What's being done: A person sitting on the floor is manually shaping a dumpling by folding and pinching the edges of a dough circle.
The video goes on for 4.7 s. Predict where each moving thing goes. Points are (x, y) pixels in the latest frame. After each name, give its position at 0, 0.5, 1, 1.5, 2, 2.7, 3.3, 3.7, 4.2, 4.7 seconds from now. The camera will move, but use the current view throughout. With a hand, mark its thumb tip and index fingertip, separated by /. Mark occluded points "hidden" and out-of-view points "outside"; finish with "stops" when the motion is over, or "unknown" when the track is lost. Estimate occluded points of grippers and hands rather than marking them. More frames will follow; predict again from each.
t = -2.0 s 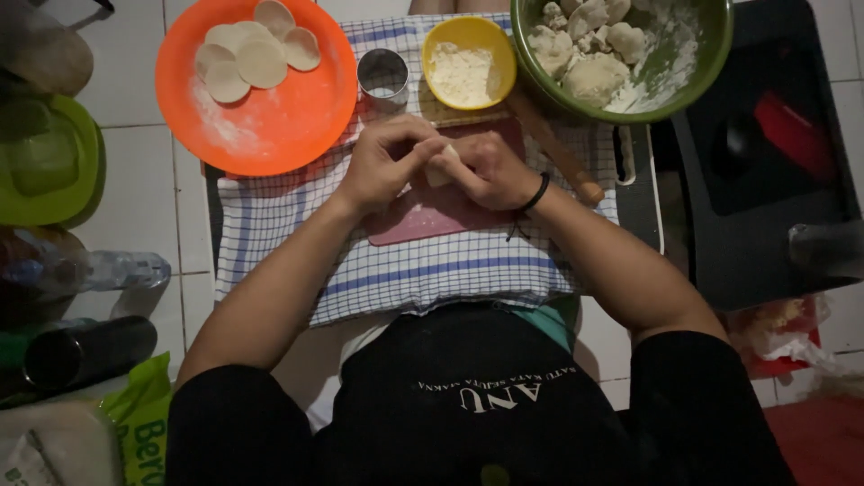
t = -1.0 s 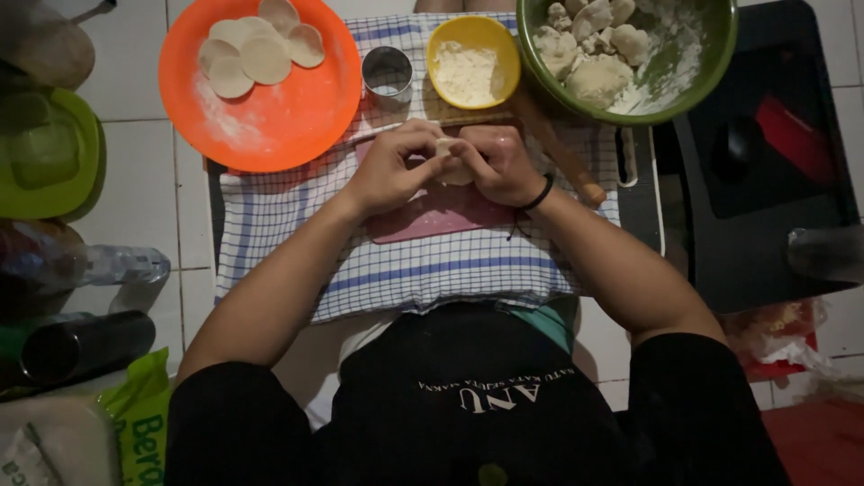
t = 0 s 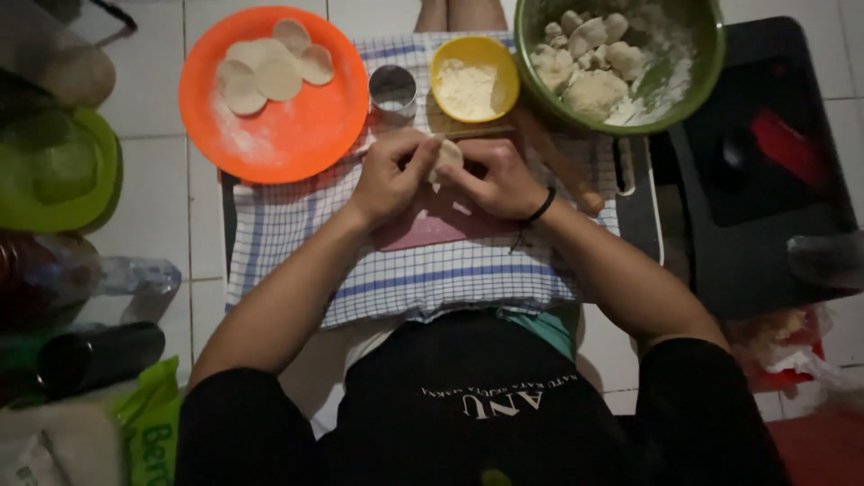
round dough wrapper: (447, 158) (438, 127) (444, 133) (442, 142) (440, 138) (441, 161) (440, 156) (445, 156) (445, 150) (444, 144)
left hand: (437, 141)/(431, 174) (440, 134)/(444, 128) (433, 136)/(445, 136) (435, 146)/(444, 146) (438, 131)/(443, 129) (435, 140)/(435, 147) (445, 156)/(443, 144) (438, 141)/(439, 143) stops
right hand: (441, 165)/(462, 180) (426, 139)/(443, 152) (431, 143)/(443, 163) (436, 154)/(442, 167) (436, 147)/(444, 160) (436, 167)/(445, 174) (436, 180)/(458, 184) (433, 176)/(454, 187) (436, 175)/(434, 164) (434, 167)/(431, 156)

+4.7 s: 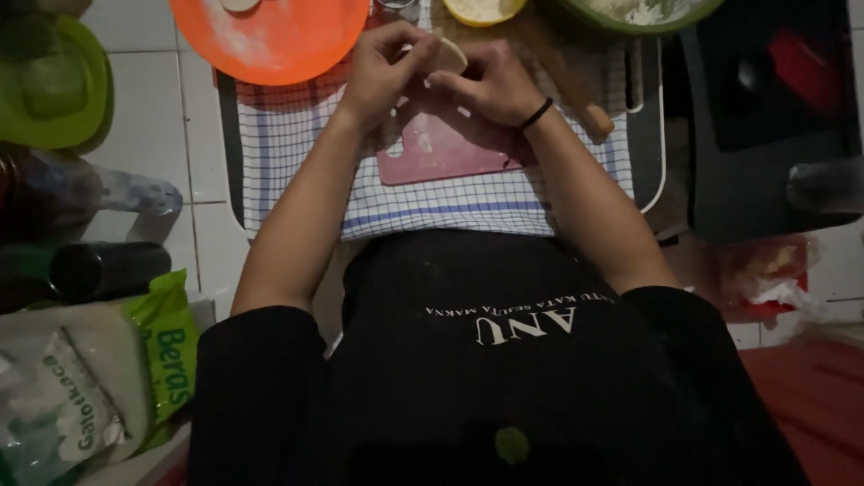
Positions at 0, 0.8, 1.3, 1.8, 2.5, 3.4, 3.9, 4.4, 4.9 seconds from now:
left hand: (435, 43)/(436, 53) (441, 46)/(444, 49) (444, 55)/(441, 58) (446, 58)/(441, 60) (437, 58)/(427, 71) (446, 67)/(450, 49) (436, 52)/(438, 55) (437, 61)/(433, 62) (434, 57)/(431, 56)
right hand: (437, 84)/(434, 73) (438, 78)/(456, 93) (435, 87)/(455, 100) (434, 92)/(459, 107) (437, 98)/(442, 98) (444, 87)/(452, 98) (436, 88)/(438, 93) stops

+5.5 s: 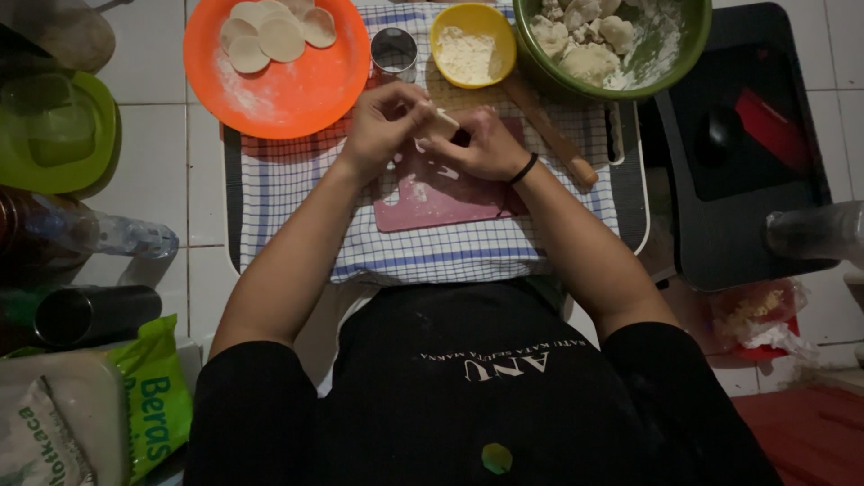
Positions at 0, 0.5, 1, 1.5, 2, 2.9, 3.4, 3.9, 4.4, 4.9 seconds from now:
round dough wrapper: (440, 126) (440, 119) (440, 118) (438, 112) (435, 111) (423, 109) (427, 113) (434, 101) stops
left hand: (429, 113)/(425, 113) (436, 110)/(433, 116) (439, 120)/(437, 109) (432, 110)/(424, 122) (430, 107)/(426, 116) (435, 112)/(436, 107) (426, 104)/(433, 103) (428, 106)/(419, 74) (430, 102)/(409, 69) (427, 104)/(422, 78)
right hand: (426, 149)/(431, 150) (437, 133)/(439, 142) (434, 141)/(433, 148) (431, 136)/(433, 143) (430, 137)/(433, 144) (433, 136)/(441, 146) (432, 138)/(428, 139) (439, 121)/(433, 122) (444, 118)/(446, 89) (447, 117)/(442, 86)

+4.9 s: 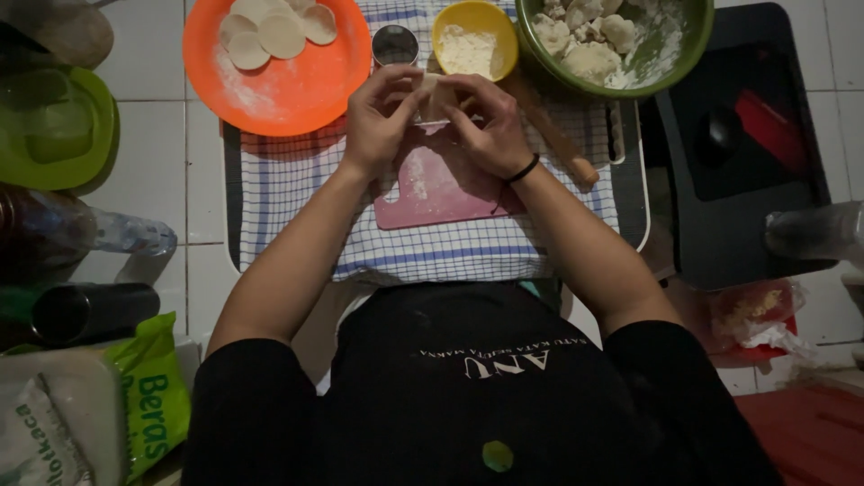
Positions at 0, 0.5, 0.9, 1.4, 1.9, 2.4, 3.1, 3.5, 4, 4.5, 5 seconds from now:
round dough wrapper: (431, 94) (430, 95) (437, 109) (431, 106) (435, 116) (436, 110) (436, 113) (433, 102) (432, 113) stops
left hand: (426, 100)/(421, 74) (409, 90)/(410, 49) (425, 109)/(426, 73) (423, 112)/(430, 94) (429, 122)/(425, 95) (427, 108)/(422, 91) (432, 118)/(421, 125) (427, 103)/(429, 106) (428, 107)/(432, 107) (435, 106)/(440, 107) (434, 113)/(429, 111)
right hand: (446, 114)/(440, 82) (448, 113)/(449, 90) (450, 113)/(448, 109) (452, 121)/(441, 86) (436, 140)/(432, 91) (436, 133)/(432, 111) (440, 134)/(437, 135) (434, 128)/(429, 130) (443, 123)/(443, 133) (441, 132)/(450, 149) (433, 137)/(433, 140)

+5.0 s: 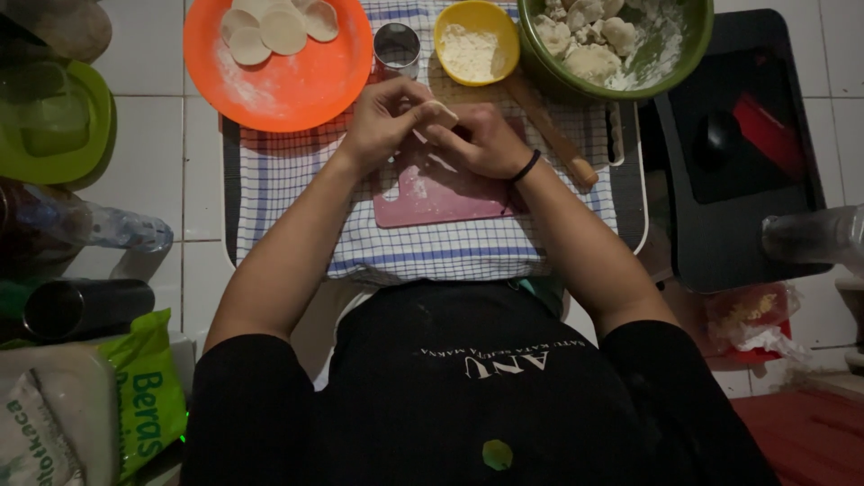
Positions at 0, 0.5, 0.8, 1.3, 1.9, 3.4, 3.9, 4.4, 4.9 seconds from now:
left hand: (435, 112)/(431, 109) (442, 117)/(439, 113) (438, 113)/(439, 112) (442, 117)/(439, 109) (436, 119)/(419, 121) (434, 115)/(438, 107) (440, 112)/(443, 111) (436, 108)/(440, 106) (438, 115)/(442, 98)
right hand: (434, 135)/(434, 139) (446, 136)/(453, 143) (442, 137)/(439, 138) (434, 140)/(434, 141) (439, 136)/(436, 140) (438, 135)/(439, 138) (443, 128)/(436, 134) (439, 127)/(437, 131) (445, 126)/(447, 135)

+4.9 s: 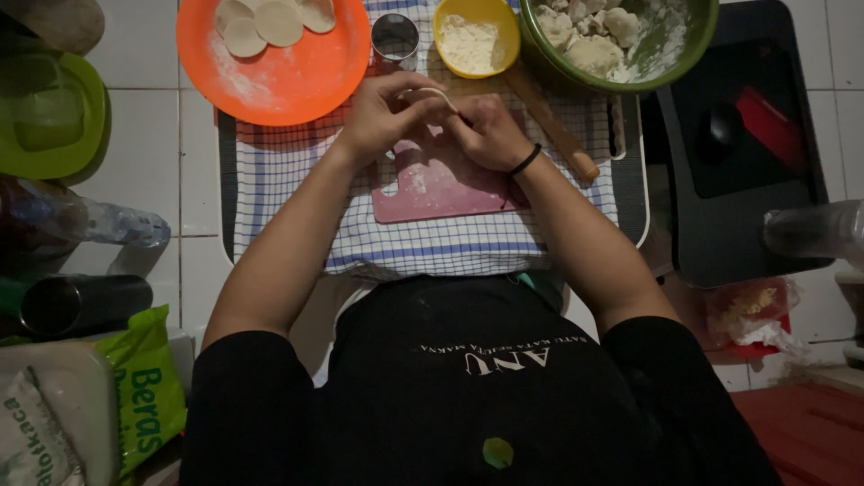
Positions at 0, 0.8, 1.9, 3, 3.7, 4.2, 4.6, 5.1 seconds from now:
round dough wrapper: (432, 104) (439, 114) (434, 105) (432, 119) (437, 124) (441, 118) (438, 117) (432, 107)
left hand: (438, 108)/(442, 91) (435, 102)/(439, 102) (425, 90)/(433, 87) (440, 113)/(441, 106) (437, 108)/(436, 107) (434, 102)/(435, 104) (430, 99)/(432, 100) (436, 109)/(433, 99)
right hand: (445, 119)/(446, 129) (434, 137)/(438, 136) (436, 120)/(438, 127) (442, 129)/(446, 133) (443, 126)/(443, 132) (442, 121)/(439, 119) (438, 120)/(435, 120) (446, 122)/(441, 123)

